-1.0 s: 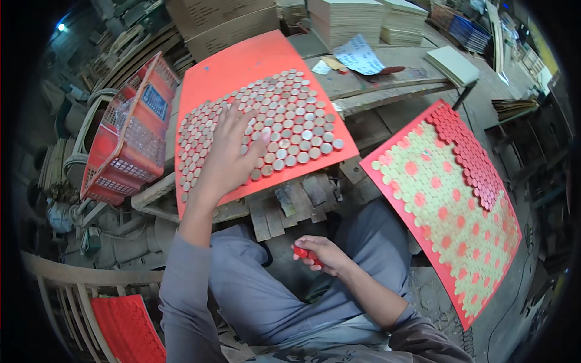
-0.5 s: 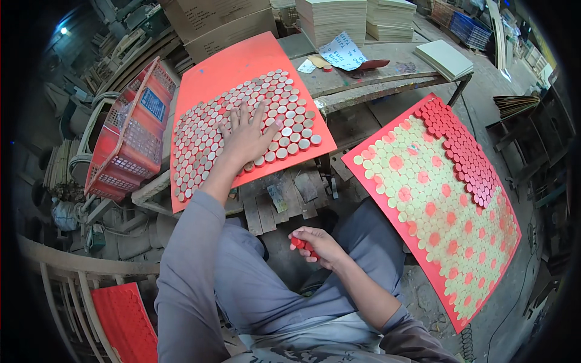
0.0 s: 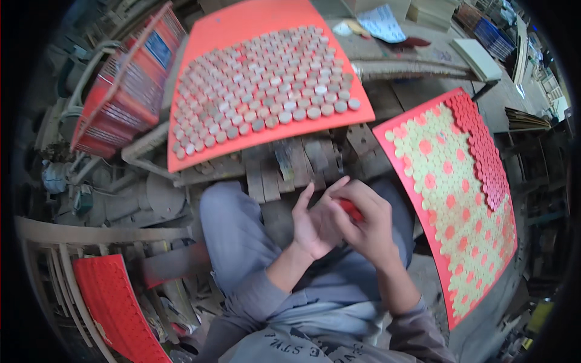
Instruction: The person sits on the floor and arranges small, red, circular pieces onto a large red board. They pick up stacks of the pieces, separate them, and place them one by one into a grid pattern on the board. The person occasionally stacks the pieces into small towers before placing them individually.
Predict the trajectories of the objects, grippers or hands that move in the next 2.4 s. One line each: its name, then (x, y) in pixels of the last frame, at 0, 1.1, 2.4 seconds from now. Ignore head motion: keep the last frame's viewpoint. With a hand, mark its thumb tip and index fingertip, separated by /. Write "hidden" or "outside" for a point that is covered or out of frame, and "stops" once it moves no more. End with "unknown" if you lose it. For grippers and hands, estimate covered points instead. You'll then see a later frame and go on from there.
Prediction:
handful of small red round pieces: (349, 211) (309, 196) (314, 193)
left hand: (314, 181)/(349, 174) (297, 174)/(324, 166) (298, 174)/(326, 171)
right hand: (335, 205)/(338, 194) (311, 206)/(312, 186) (329, 193)/(330, 180)

